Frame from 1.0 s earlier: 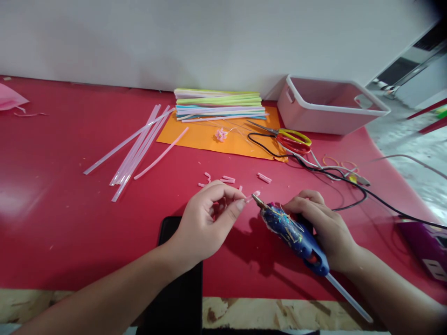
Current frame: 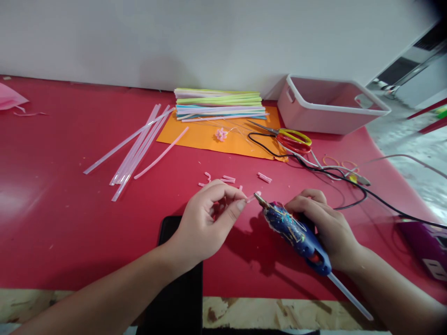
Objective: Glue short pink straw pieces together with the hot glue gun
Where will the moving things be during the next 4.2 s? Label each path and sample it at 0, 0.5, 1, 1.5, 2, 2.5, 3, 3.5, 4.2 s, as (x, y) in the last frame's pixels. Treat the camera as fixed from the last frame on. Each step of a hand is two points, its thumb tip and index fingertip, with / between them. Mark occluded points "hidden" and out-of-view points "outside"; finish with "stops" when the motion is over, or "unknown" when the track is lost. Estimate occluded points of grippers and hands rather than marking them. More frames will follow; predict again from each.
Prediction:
blue hot glue gun: (295, 236) (279, 215) (273, 212) stops
short bent pink straw piece: (253, 196) (253, 196) (274, 232) (272, 236) (272, 233) (273, 233) (275, 236) (275, 230) (276, 237)
left hand: (244, 201)/(246, 205) (243, 200)/(244, 205) (256, 228)/(266, 232) (260, 234)/(266, 239) (261, 236)/(261, 243) (260, 237)/(258, 245) (264, 240)/(260, 247) (259, 237)/(258, 244) (263, 244)/(260, 253)
right hand: (288, 225)/(286, 219) (301, 222)/(281, 204) (282, 236)/(281, 220) (281, 235)/(278, 237) (280, 230)/(281, 233) (280, 231)/(289, 242) (281, 233)/(294, 250) (285, 227)/(292, 236) (282, 234)/(288, 242)

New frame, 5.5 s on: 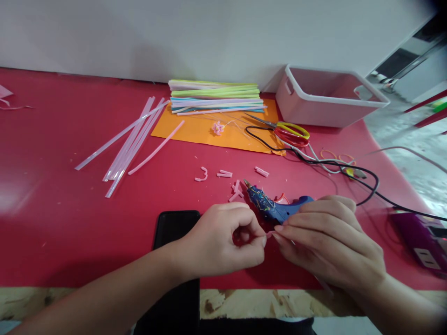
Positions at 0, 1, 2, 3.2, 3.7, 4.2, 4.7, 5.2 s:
blue hot glue gun: (270, 207) (270, 207) (286, 205) (300, 231) (301, 229) (307, 229) (311, 230) (326, 247)
short bent pink straw piece: (270, 234) (269, 232) (240, 179) (252, 191) (252, 190) (252, 192) (252, 191) (256, 210)
left hand: (258, 242)/(257, 248) (259, 243)/(254, 248) (237, 186)/(236, 194) (246, 199)/(243, 207) (246, 199)/(243, 207) (246, 199)/(243, 207) (246, 198)/(244, 206) (244, 201)/(248, 212)
right hand: (275, 232)/(280, 234) (273, 230)/(281, 235) (298, 211)/(288, 198) (289, 213)/(285, 212) (290, 209)/(285, 210) (294, 210)/(290, 210) (295, 208)/(292, 210) (302, 224)/(297, 222)

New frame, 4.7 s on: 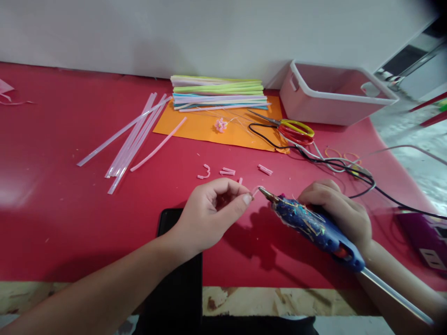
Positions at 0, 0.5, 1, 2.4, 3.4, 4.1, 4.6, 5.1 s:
blue hot glue gun: (317, 229) (334, 246) (335, 256) (322, 246) (328, 243) (331, 247) (297, 206) (283, 208)
short bent pink straw piece: (257, 189) (261, 208) (270, 229) (268, 203) (268, 201) (266, 198) (249, 180) (269, 211)
left hand: (251, 196)/(248, 204) (249, 198)/(254, 210) (262, 212)/(262, 221) (259, 208)/(254, 214) (256, 207)/(253, 214) (258, 207)/(257, 208) (243, 190)/(239, 197) (256, 212)/(257, 217)
right hand: (301, 206)/(297, 208) (308, 223)/(303, 221) (306, 232)/(302, 229) (302, 218)/(299, 222) (308, 217)/(303, 217) (310, 222)/(305, 220) (300, 211)/(296, 197) (307, 213)/(299, 201)

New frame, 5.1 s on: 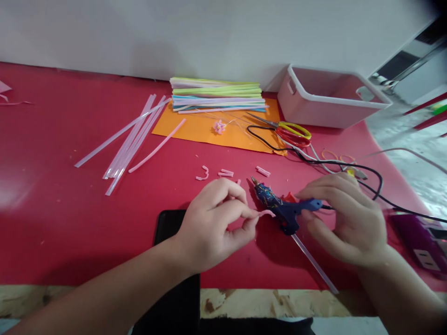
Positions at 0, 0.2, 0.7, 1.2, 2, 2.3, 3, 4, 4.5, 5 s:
blue hot glue gun: (281, 209) (276, 206) (276, 206) (276, 206) (276, 206) (276, 206) (276, 206) (278, 210) (303, 221) (288, 232)
short bent pink straw piece: (266, 213) (274, 225) (275, 233) (275, 233) (279, 233) (278, 235) (283, 241) (239, 174) (247, 184) (251, 187)
left hand: (254, 213)/(255, 218) (263, 225)/(263, 226) (266, 230)/(267, 231) (267, 231)/(267, 232) (269, 233)/(269, 231) (270, 239)/(275, 228) (275, 242)/(276, 241) (240, 179)/(239, 187) (244, 188)/(239, 199) (246, 189)/(243, 199)
right hand: (304, 215)/(296, 203) (287, 233)/(281, 220) (277, 245)/(274, 232) (275, 243)/(273, 232) (285, 235)/(283, 235) (284, 233)/(281, 235) (292, 250)/(282, 236) (303, 216)/(280, 199) (295, 215)/(293, 205) (283, 223)/(281, 215)

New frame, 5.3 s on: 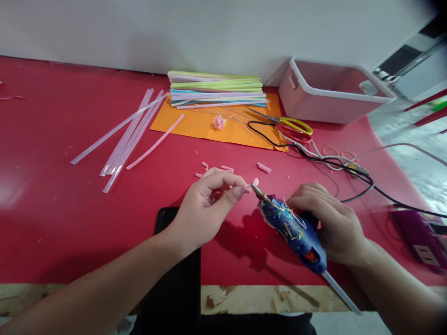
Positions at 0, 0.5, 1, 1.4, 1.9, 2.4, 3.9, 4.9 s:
blue hot glue gun: (293, 231) (298, 229) (296, 228) (278, 204) (282, 213) (283, 214) (283, 214) (286, 229)
short bent pink straw piece: (253, 184) (253, 188) (251, 186) (217, 157) (200, 165) (204, 165) stops
short straight pink straw piece: (228, 167) (228, 167) (228, 167) (228, 167) (228, 167) (228, 167) (253, 189) (253, 182)
left hand: (247, 185)/(246, 196) (248, 187)/(248, 196) (247, 186)/(247, 197) (210, 161)/(211, 164) (190, 163)/(193, 168) (187, 159)/(194, 157) (242, 194)/(247, 199) (243, 187)/(240, 201)
right hand: (286, 219)/(285, 213) (288, 220)/(288, 211) (289, 219)/(288, 209) (301, 210)/(281, 194) (314, 210)/(281, 194) (267, 171)/(258, 170) (270, 189)/(262, 187) (281, 224)/(284, 212)

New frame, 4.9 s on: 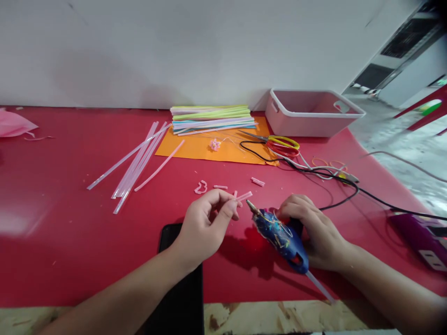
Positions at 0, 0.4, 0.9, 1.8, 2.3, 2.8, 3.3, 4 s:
blue hot glue gun: (281, 239) (278, 239) (277, 238) (280, 235) (283, 232) (301, 242) (297, 240) (298, 236)
right hand: (278, 235)/(277, 222) (275, 239)/(275, 224) (276, 237)/(275, 222) (277, 236)/(277, 220) (279, 235)/(280, 219) (289, 245)/(287, 225) (289, 248)/(284, 226) (287, 237)/(285, 221)

